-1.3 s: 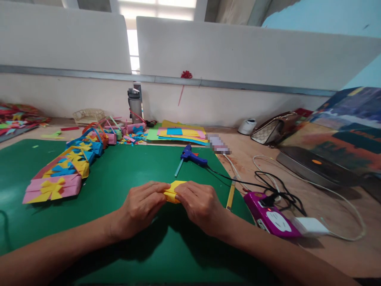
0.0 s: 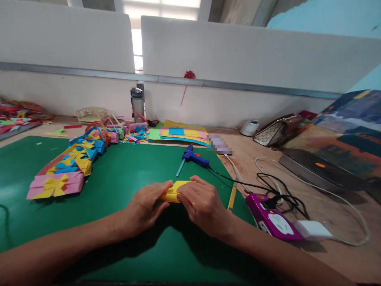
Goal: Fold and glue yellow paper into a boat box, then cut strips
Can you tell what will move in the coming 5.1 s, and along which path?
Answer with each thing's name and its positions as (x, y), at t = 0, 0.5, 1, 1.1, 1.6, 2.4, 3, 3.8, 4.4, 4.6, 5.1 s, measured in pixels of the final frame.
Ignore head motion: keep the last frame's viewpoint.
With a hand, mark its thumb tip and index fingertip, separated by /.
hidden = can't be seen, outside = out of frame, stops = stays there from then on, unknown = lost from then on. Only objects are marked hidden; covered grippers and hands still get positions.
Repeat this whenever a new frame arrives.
yellow folded paper box: (177, 191) (181, 193) (172, 183) (169, 182) (167, 180) (167, 184) (167, 183) (168, 186) (172, 184) (172, 183) (179, 183)
left hand: (167, 202)/(175, 182) (168, 201)/(171, 202) (162, 187)/(160, 195) (162, 185)/(160, 192) (161, 181)/(156, 186) (160, 184)/(155, 187) (159, 184)/(155, 191) (162, 187)/(157, 193) (165, 195)/(161, 202) (163, 194)/(164, 195) (165, 198)/(169, 205)
right hand: (179, 192)/(178, 200) (180, 193)/(172, 198) (180, 189)/(182, 192) (174, 197)/(177, 192) (178, 199)/(177, 202) (175, 192)/(180, 206) (180, 198)/(185, 209) (172, 197)/(172, 209) (172, 198)/(178, 208) (173, 196)/(173, 206) (178, 198)/(175, 203)

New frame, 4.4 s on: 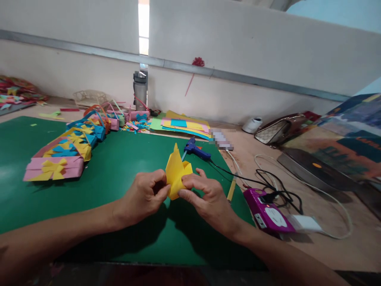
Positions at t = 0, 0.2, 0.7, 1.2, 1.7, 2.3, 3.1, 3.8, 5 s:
yellow folded paper box: (177, 174) (178, 174) (185, 174) (187, 174) (190, 172) (193, 174) (186, 177) (184, 179) (178, 178)
left hand: (169, 185)/(166, 191) (167, 183)/(169, 185) (170, 187)/(174, 195) (169, 183)/(174, 188) (172, 189)/(174, 191) (172, 188)/(177, 188) (173, 191)/(172, 197) (176, 197)/(175, 178) (173, 190)/(180, 177)
right hand: (178, 188)/(182, 198) (179, 186)/(178, 196) (184, 188)/(181, 193) (189, 186)/(185, 192) (196, 188)/(192, 194) (197, 194)/(188, 199) (187, 186)/(183, 191) (195, 178)/(195, 187) (188, 183)/(184, 181)

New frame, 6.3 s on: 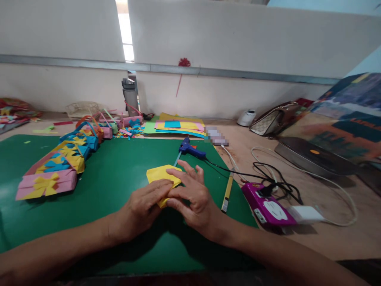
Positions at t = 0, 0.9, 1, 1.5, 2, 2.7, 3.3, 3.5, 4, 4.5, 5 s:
yellow folded paper box: (164, 183) (166, 184) (166, 184) (163, 179) (164, 179) (165, 182) (168, 181) (170, 181) (167, 179) (171, 181) (175, 181)
left hand: (165, 200)/(177, 188) (166, 203)/(182, 193) (166, 203)/(182, 193) (162, 196)/(174, 186) (161, 195)/(173, 187) (161, 196)/(174, 191) (165, 192)/(164, 197) (165, 193)/(164, 201) (160, 189)/(160, 198) (163, 193)/(165, 201) (160, 190)/(164, 196)
right hand: (168, 197)/(165, 200) (172, 194)/(168, 201) (172, 194)/(168, 199) (171, 189)/(171, 190) (175, 186)/(176, 190) (173, 185)/(175, 189) (175, 188)/(172, 196) (175, 192)/(169, 197) (178, 186)/(174, 193) (174, 190)/(172, 200) (178, 189)/(176, 197)

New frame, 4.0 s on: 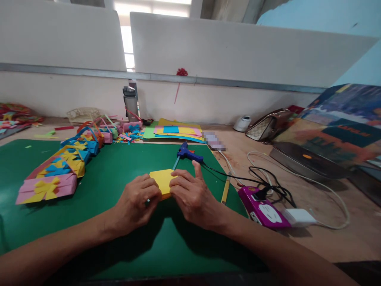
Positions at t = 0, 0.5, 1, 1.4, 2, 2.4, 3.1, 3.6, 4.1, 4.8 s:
yellow folded paper box: (165, 183) (169, 184) (173, 184) (174, 184) (171, 182) (168, 176) (177, 172) (174, 175) (170, 173) (166, 173)
left hand: (159, 192)/(158, 201) (162, 196)/(163, 204) (159, 193)/(162, 199) (157, 193)/(161, 197) (155, 192)/(160, 197) (154, 181)/(153, 185) (162, 182)/(164, 179) (163, 180)/(167, 178) (158, 172)/(163, 174) (151, 167)/(158, 173)
right hand: (176, 189)/(172, 196) (171, 193)/(170, 203) (175, 192)/(174, 200) (176, 190)/(175, 200) (175, 189)/(172, 197) (183, 176)/(179, 174) (176, 184)/(168, 179) (168, 192)/(158, 183) (186, 170)/(184, 155) (185, 178)/(179, 181)

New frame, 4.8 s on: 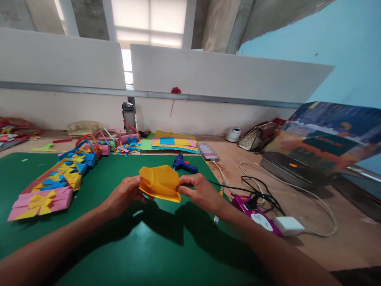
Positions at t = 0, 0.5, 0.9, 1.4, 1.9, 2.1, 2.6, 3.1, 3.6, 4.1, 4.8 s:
yellow folded paper box: (160, 184) (162, 182) (159, 188) (164, 196) (170, 183) (170, 183) (162, 185) (168, 191) (170, 192) (172, 192) (168, 192)
left hand: (146, 178)/(153, 184) (150, 192)/(157, 183) (147, 197)/(156, 191) (150, 199)/(159, 202) (157, 201)/(163, 194) (157, 201)/(162, 192) (154, 195)/(160, 186) (161, 200)/(167, 190) (161, 203)/(168, 191) (161, 204)/(167, 195) (159, 200)/(164, 201)
right hand: (179, 188)/(172, 192) (180, 183)/(178, 190) (177, 185)/(175, 192) (169, 196)/(166, 175) (176, 182)/(176, 177) (175, 183)/(175, 178) (172, 192)/(169, 188) (161, 207)/(153, 201) (161, 206)/(154, 202) (161, 208)/(156, 207) (163, 210)/(156, 211)

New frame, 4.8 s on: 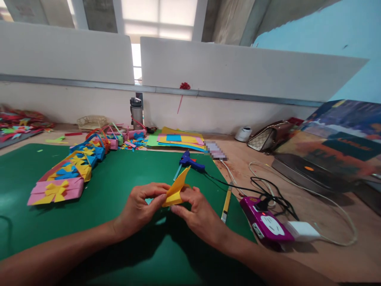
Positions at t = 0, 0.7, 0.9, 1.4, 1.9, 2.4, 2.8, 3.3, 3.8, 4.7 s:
yellow folded paper box: (176, 189) (176, 188) (176, 188) (178, 186) (177, 192) (175, 194) (174, 194) (174, 193) (173, 196) (172, 197)
left hand: (167, 196)/(172, 197) (166, 198)/(170, 203) (170, 208)/(171, 200) (164, 198)/(167, 198) (165, 200)/(170, 198) (166, 201)/(166, 195) (166, 201)/(169, 199) (164, 202)/(165, 196) (168, 202)/(170, 200) (167, 200)/(168, 202)
right hand: (171, 206)/(164, 206) (175, 195)/(172, 199) (175, 195)/(172, 198) (174, 195)/(175, 197) (173, 197)/(173, 201) (177, 195)/(177, 202) (176, 196)/(175, 204) (177, 196)/(176, 203) (174, 198)/(175, 203) (174, 196)/(171, 194)

